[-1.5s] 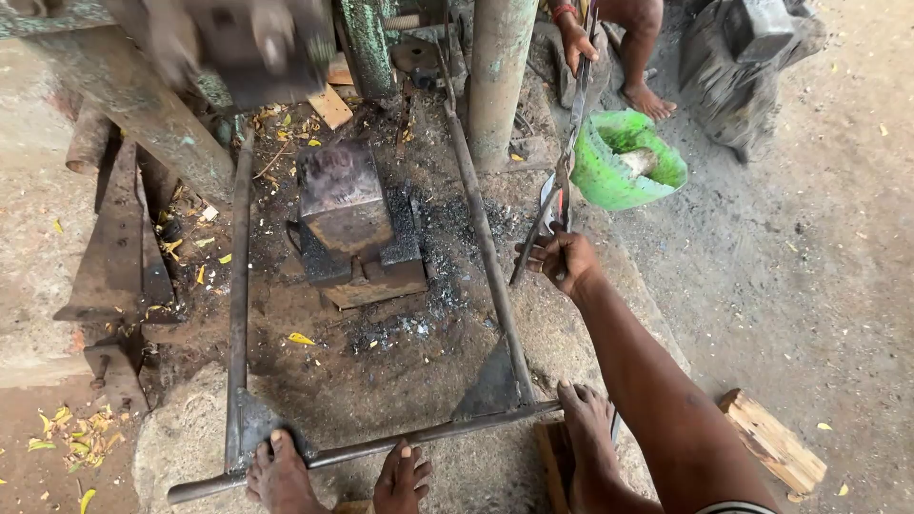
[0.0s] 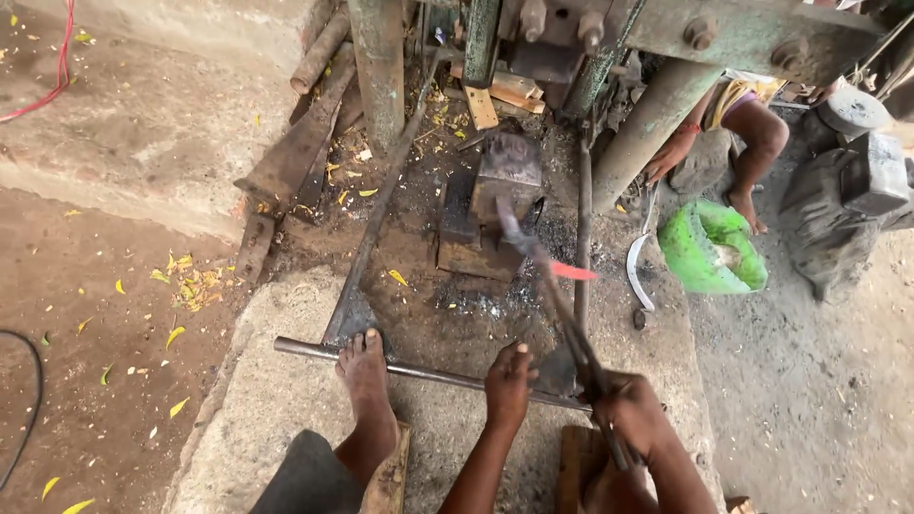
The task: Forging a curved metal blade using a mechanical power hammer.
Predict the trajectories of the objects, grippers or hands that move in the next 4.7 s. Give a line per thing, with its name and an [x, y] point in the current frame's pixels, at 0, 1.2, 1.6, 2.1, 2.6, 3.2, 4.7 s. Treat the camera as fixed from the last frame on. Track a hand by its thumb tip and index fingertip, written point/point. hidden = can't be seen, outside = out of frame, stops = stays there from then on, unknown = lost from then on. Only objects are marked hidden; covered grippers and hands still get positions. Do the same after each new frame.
long iron tongs: [578, 350] [590, 230] [590, 234] [589, 230] [579, 254] [581, 267] [512, 278]
curved metal blade: [531, 251] [539, 155] [551, 158] [523, 171] [531, 152] [533, 161] [521, 170]
left hand: [526, 349]/[527, 343] [510, 351]/[513, 347] [529, 345]/[529, 341] [530, 344]/[533, 341] [527, 337]/[527, 331] [501, 302]/[513, 299] [540, 299]/[527, 302]
right hand: [603, 413]/[585, 393] [602, 263]/[598, 259] [605, 276]/[598, 279] [606, 265]/[597, 262] [607, 335]/[605, 323] [602, 329]/[603, 331] [531, 363]/[528, 355]

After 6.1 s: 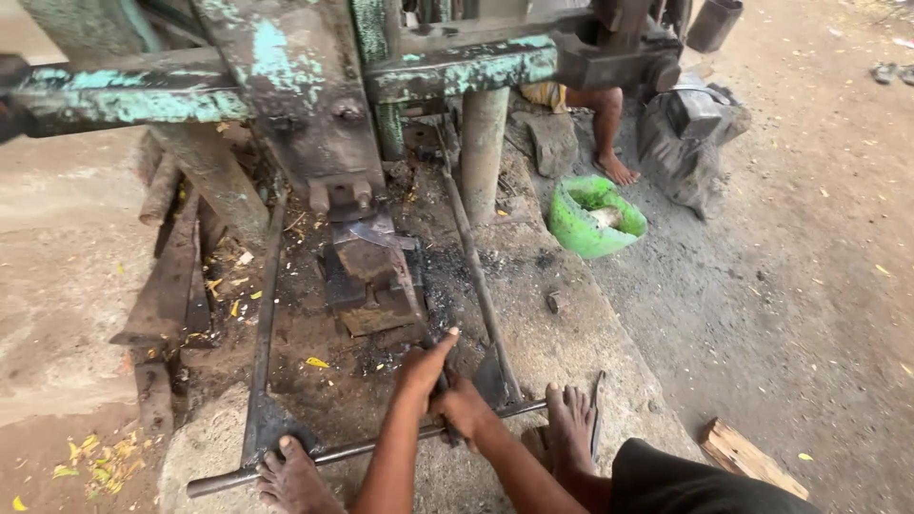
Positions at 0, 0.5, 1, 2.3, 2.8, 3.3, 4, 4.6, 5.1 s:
long iron tongs: [427, 336] [426, 336] [427, 331] [441, 317] [432, 310] [429, 312] [433, 312] [451, 319] [463, 318]
curved metal blade: [360, 233] [349, 219] [360, 234] [356, 222] [346, 216] [360, 226] [356, 226] [350, 231] [362, 236]
left hand: [452, 334]/[444, 360] [453, 352]/[449, 359] [452, 346]/[449, 359] [462, 331]/[459, 343] [453, 332]/[456, 341] [448, 332]/[453, 336] [458, 338]/[463, 343] [485, 337]/[484, 345] [499, 337]/[499, 346]
right hand: [429, 410]/[428, 379] [437, 409]/[434, 390] [440, 392]/[431, 373] [455, 373]/[450, 364] [446, 370]/[444, 360] [442, 370]/[437, 363] [450, 372]/[445, 367] [481, 376]/[470, 366] [501, 379]/[491, 372]

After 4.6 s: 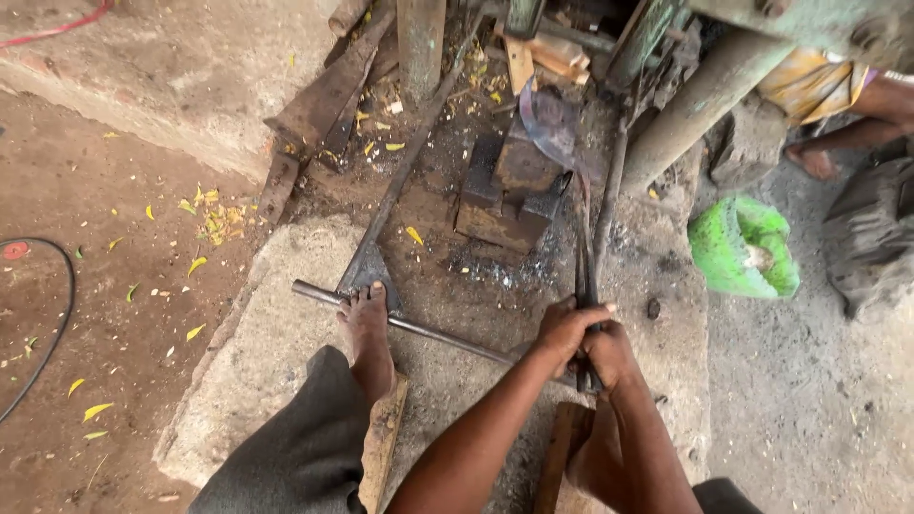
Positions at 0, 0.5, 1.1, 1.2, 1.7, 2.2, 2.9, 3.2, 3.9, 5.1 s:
long iron tongs: [584, 274] [598, 280] [587, 276] [581, 276] [569, 270] [565, 272] [557, 260] [567, 254] [570, 260] [581, 289]
curved metal blade: [540, 136] [549, 147] [543, 136] [541, 138] [540, 132] [543, 136] [541, 126] [555, 125] [566, 139] [536, 146]
left hand: [612, 311]/[601, 317] [631, 319]/[619, 327] [609, 315]/[601, 323] [605, 315]/[597, 322] [590, 310]/[585, 314] [582, 308]/[576, 319] [571, 297]/[565, 307] [572, 285]/[566, 297] [579, 292]/[577, 302] [611, 326]/[600, 334]
right hand: [583, 342]/[574, 327] [601, 357]/[592, 344] [580, 349]/[574, 340] [573, 348]/[568, 338] [557, 340]/[553, 333] [549, 338]/[543, 331] [537, 324]/[531, 319] [534, 314]/[528, 308] [546, 319]/[542, 312] [589, 363]/[580, 354]

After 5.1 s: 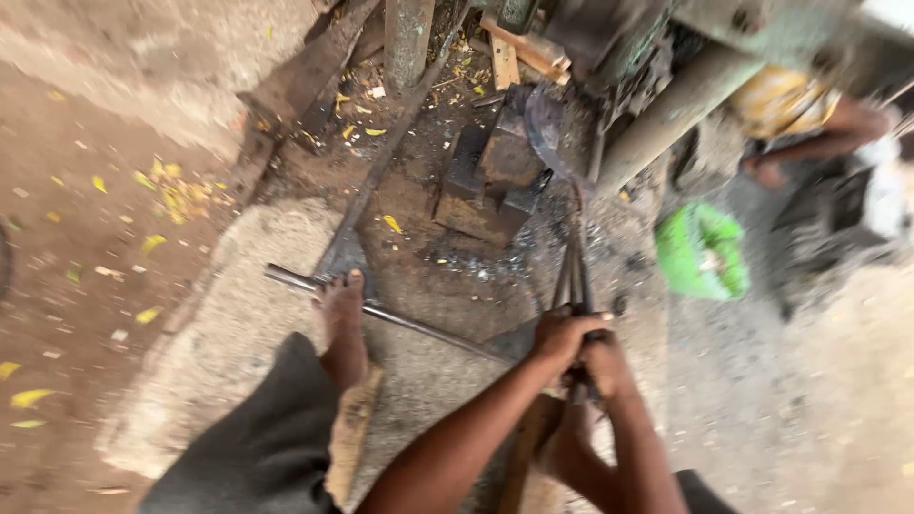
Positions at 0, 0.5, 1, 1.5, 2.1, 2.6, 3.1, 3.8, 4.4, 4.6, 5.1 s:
long iron tongs: [576, 283] [572, 275] [557, 260] [554, 258] [550, 246] [570, 256] [594, 278] [605, 299] [598, 290] [593, 287] [592, 275]
curved metal blade: [541, 138] [548, 138] [540, 137] [550, 117] [560, 132] [583, 118] [583, 136] [564, 151] [558, 141] [557, 139] [565, 139]
left hand: [605, 319]/[592, 326] [595, 312]/[583, 324] [578, 298]/[572, 305] [569, 292]/[563, 298] [562, 282]/[551, 288] [582, 293]/[572, 298] [615, 310]/[610, 314] [637, 337]/[626, 338] [626, 327]/[615, 333] [622, 322]/[612, 327] [616, 311]/[606, 321]
right hand: [578, 355]/[570, 346] [559, 343]/[553, 329] [545, 323]/[539, 315] [534, 320]/[526, 313] [525, 311]/[515, 311] [542, 316]/[537, 311] [573, 334]/[566, 335] [600, 379]/[591, 371] [594, 367]/[587, 346] [592, 361]/[583, 344] [587, 350]/[580, 333]

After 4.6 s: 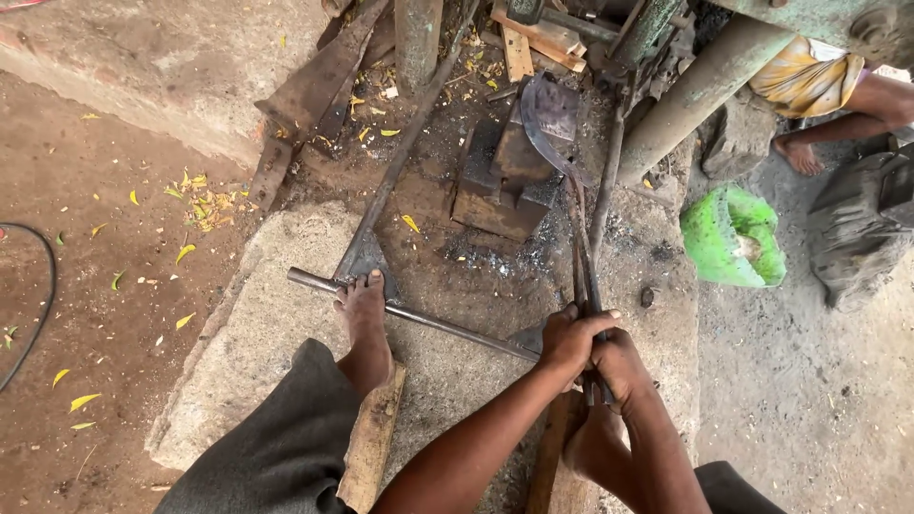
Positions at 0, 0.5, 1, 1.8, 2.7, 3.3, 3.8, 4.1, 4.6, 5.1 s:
long iron tongs: [586, 281] [583, 269] [574, 260] [570, 258] [591, 272] [594, 283] [590, 274] [582, 270] [573, 255] [564, 243]
curved metal blade: [538, 134] [547, 133] [541, 116] [538, 119] [542, 130] [544, 135] [557, 135] [552, 125] [553, 120] [550, 104]
left hand: [615, 315]/[606, 321] [609, 305]/[600, 315] [599, 294]/[591, 302] [592, 290]/[586, 299] [624, 304]/[616, 313] [623, 313]/[616, 325] [611, 312]/[603, 322] [602, 307]/[595, 317] [590, 290]/[584, 301] [579, 273]/[572, 288]
right hand: [588, 357]/[580, 339] [582, 345]/[575, 329] [568, 330]/[562, 320] [563, 325]/[557, 317] [600, 345]/[591, 334] [600, 361]/[590, 344] [586, 346]/[579, 340] [573, 335]/[566, 326] [559, 322]/[552, 314] [547, 303]/[542, 301]

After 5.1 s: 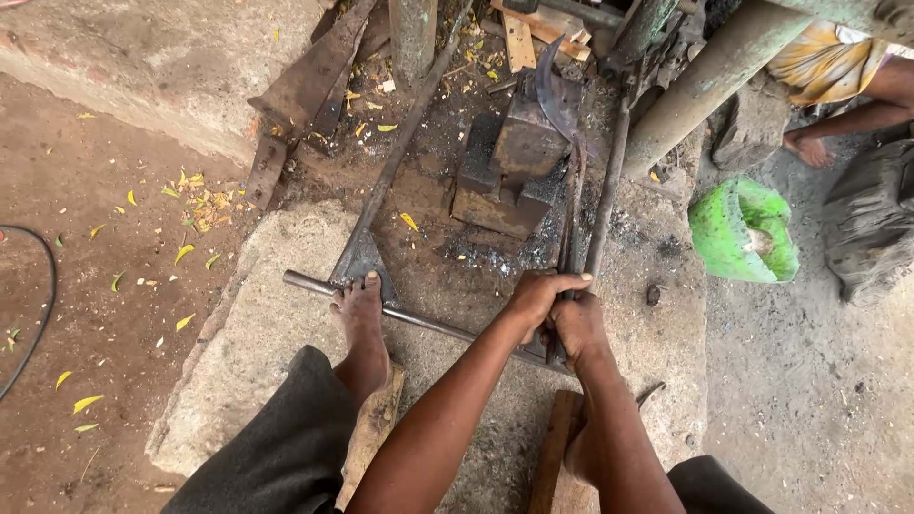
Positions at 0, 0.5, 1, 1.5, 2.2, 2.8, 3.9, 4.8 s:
long iron tongs: [570, 248] [568, 252] [563, 250] [576, 261] [587, 274] [515, 261] [508, 228] [516, 214]
curved metal blade: [554, 100] [544, 104] [537, 105] [538, 113] [542, 121] [458, 69] [532, 101] [546, 88]
left hand: [586, 281]/[578, 295] [587, 286]/[582, 298] [585, 281]/[581, 293] [602, 293]/[594, 303] [613, 307]/[608, 314] [527, 252]/[552, 249] [538, 232]/[532, 244] [539, 242]/[533, 249]
right hand: [551, 311]/[546, 309] [558, 318]/[552, 315] [558, 316]/[550, 311] [575, 331]/[565, 322] [588, 347]/[578, 329] [563, 358]/[514, 332] [519, 309]/[518, 303] [516, 298]/[517, 290]

